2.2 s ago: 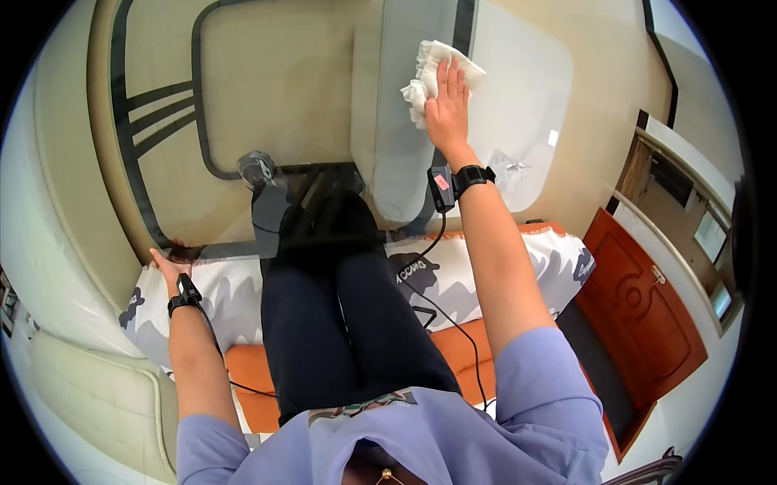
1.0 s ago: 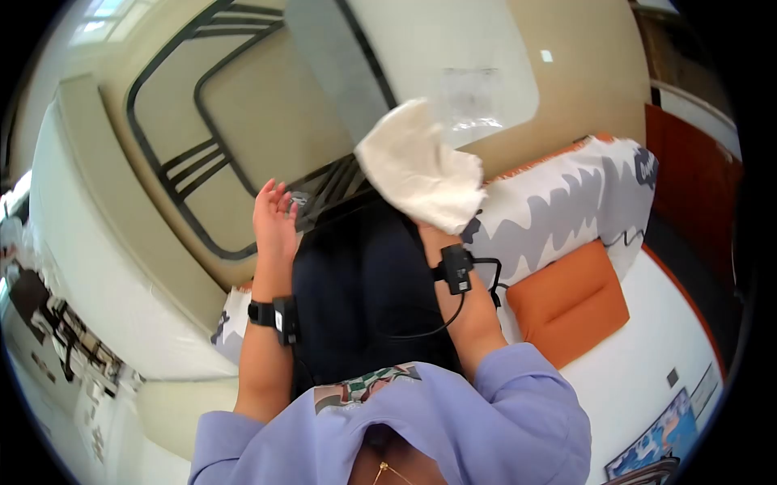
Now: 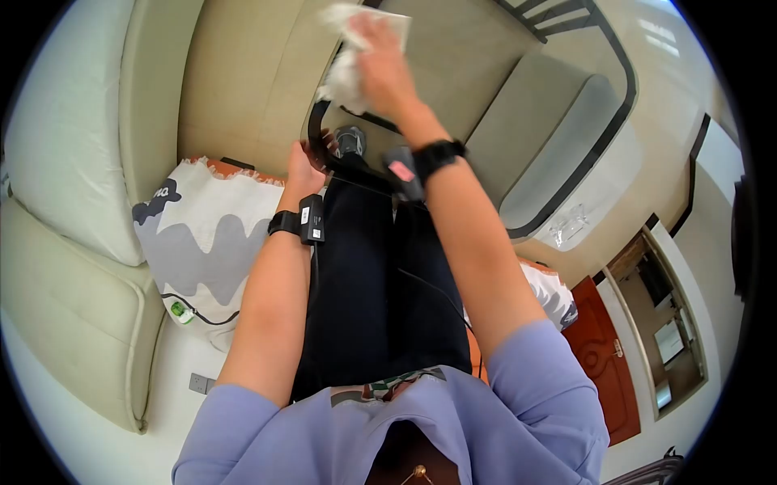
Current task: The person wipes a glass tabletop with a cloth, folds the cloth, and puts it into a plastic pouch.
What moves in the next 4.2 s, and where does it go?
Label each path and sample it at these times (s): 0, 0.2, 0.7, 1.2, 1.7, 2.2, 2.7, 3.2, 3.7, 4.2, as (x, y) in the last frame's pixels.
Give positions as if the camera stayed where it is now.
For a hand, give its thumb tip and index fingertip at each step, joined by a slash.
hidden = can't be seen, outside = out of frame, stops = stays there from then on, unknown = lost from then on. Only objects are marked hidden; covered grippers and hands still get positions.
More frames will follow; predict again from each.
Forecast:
white cleaning cloth: (362, 51) (357, 49) (389, 12) (533, 100) (591, 163) (584, 205) (583, 163) (370, 55) (393, 56) (540, 123)
left hand: (303, 138)/(323, 131) (314, 131)/(333, 130) (307, 132)/(325, 130) (308, 148)/(328, 146) (320, 153)/(332, 147) (306, 150)/(318, 146) (314, 155)/(334, 145) (306, 134)/(332, 129) (309, 130)/(333, 131) (302, 129)/(328, 132)
right hand: (358, 57)/(350, 24) (333, 62)/(340, 22) (377, 16)/outside unknown

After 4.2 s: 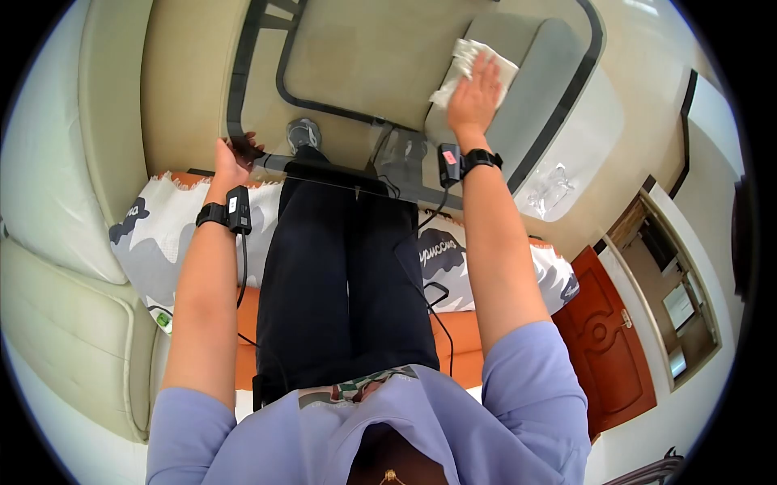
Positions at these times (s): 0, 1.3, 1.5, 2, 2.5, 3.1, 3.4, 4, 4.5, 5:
white cleaning cloth: (475, 75) (519, 42) outside outside outside (516, 21) (567, 101) (574, 150) (506, 37) outside
left hand: (227, 135)/(252, 133) (218, 126)/(245, 123) (221, 110)/(250, 113) (232, 105)/(250, 121) (228, 103)/(246, 119) (214, 106)/(238, 118) (206, 110)/(231, 118) (207, 108)/(233, 117) (218, 108)/(244, 117) (228, 106)/(251, 119)
right hand: (465, 78)/(484, 54) (536, 49)/(530, 38) outside outside outside (508, 23)/(525, 3) (560, 103)/(575, 93) (589, 165)/(586, 145) (526, 46)/(513, 26) outside

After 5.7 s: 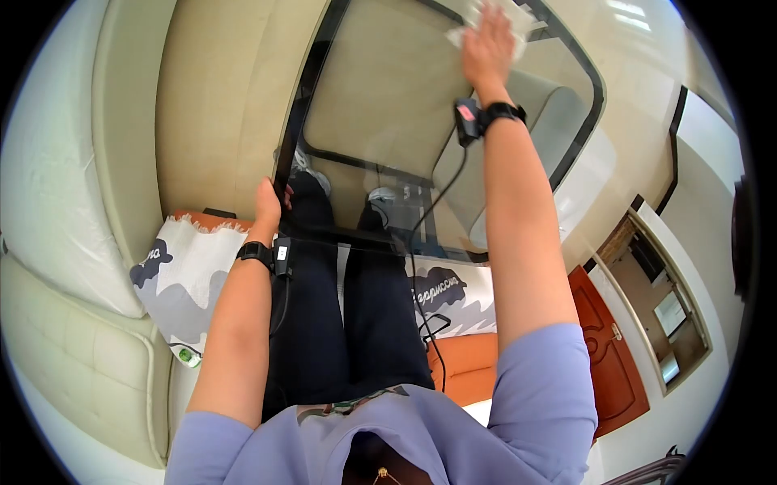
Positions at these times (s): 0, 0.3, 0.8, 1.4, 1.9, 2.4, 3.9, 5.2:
white cleaning cloth: (493, 29) (525, 63) (397, 23) (542, 127) (469, 206) (455, 222) (351, 49) (417, 43)
left hand: (268, 177)/(288, 192) (267, 175)/(288, 191) (264, 177)/(284, 190) (261, 165)/(250, 156) (488, 252)/(496, 242) (464, 227)/(467, 207) (279, 124)/(294, 143) (275, 124)/(295, 143)
right hand: (467, 29)/(488, 5) (499, 51)/(524, 40) (387, 37)/(394, 0) (568, 139)/(558, 122) (497, 189)/(465, 163) (470, 250)/(449, 223) (323, 55)/(332, 9) (390, 50)/(403, 6)

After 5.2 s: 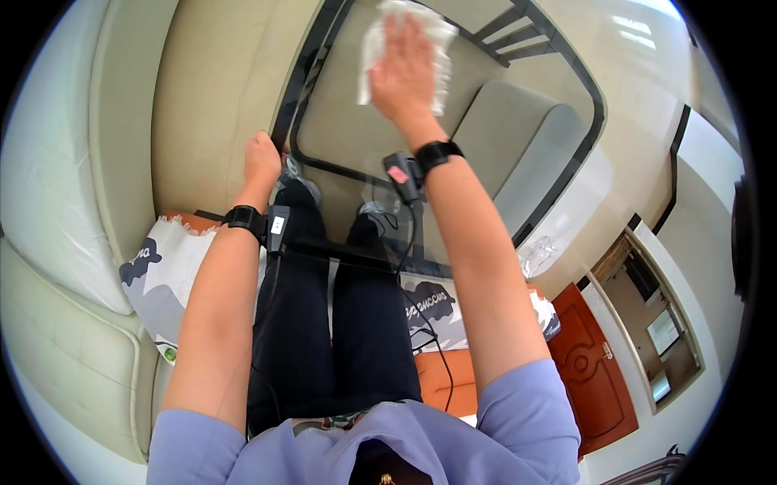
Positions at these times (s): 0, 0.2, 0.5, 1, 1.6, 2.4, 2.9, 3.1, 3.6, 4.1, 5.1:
white cleaning cloth: (407, 56) (349, 44) (347, 42) (403, 46) (544, 111) (574, 167) (562, 256) (528, 225) (409, 61) (280, 148) outside
left hand: (263, 133)/(282, 154) (265, 133)/(284, 152) (265, 132)/(284, 152) (260, 132)/(282, 151) (250, 128)/(275, 146) (250, 129)/(276, 142) (253, 127)/(281, 139) (252, 145)/(282, 150) (248, 198)/(278, 191) (230, 204)/(252, 193) (247, 199)/(268, 191)
right hand: (379, 62)/(393, 16) (320, 41)/outside (313, 22)/outside (386, 9)/outside (544, 93)/(559, 75) (576, 167)/(585, 160) (576, 252)/(574, 228) (563, 222)/(559, 193) (416, 49)/(417, 16) (264, 166)/(239, 147) outside

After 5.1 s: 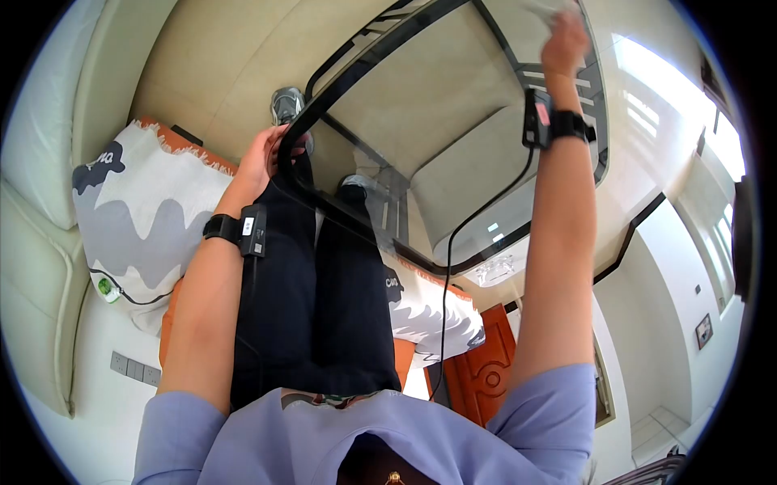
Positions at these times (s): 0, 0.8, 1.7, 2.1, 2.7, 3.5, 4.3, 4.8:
white cleaning cloth: (552, 17) (337, 117) (497, 194) (531, 140) (430, 81) (359, 207) (465, 274) (481, 284)
left hand: (273, 127)/(298, 126) (243, 108)/(269, 102) (278, 130)/(302, 128) (278, 129)/(301, 132) (270, 108)/(292, 114) (284, 96)/(298, 111) (276, 78)/(244, 87) (283, 92)/(269, 98)
right hand: (532, 15)/(534, 3) (307, 154)/(295, 116) (526, 196)/(525, 175) (565, 128)/(550, 86) (425, 46)/(456, 16) (343, 221)/(339, 198) (454, 274)/(471, 266) (495, 297)/(495, 277)

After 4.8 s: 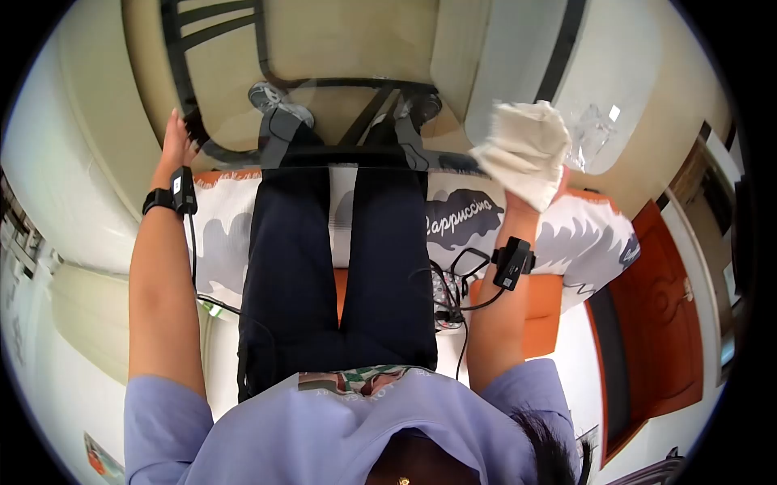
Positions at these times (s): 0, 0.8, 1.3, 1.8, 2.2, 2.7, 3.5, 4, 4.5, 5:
white cleaning cloth: (526, 150) (186, 100) (240, 81) (433, 96) (539, 129) (581, 136) (155, 74) (180, 57) (276, 26) (501, 45)
left hand: (174, 112)/(192, 115) (162, 121)/(199, 113) (182, 110)/(210, 108) (169, 110)/(175, 114) (163, 111)/(173, 109) (175, 111)/(184, 114) (176, 113)/(204, 103) (183, 104)/(211, 99) (186, 104)/(211, 98) (176, 105)/(198, 99)
right hand: (563, 165)/(545, 131) (180, 125)/(162, 100) (229, 108)/(211, 79) (410, 115)/(409, 79) (522, 131)/(542, 107) (607, 148)/(605, 120) (150, 75)/(136, 42) (162, 69)/(153, 39) (255, 51)/(245, 11) (480, 45)/(492, 11)

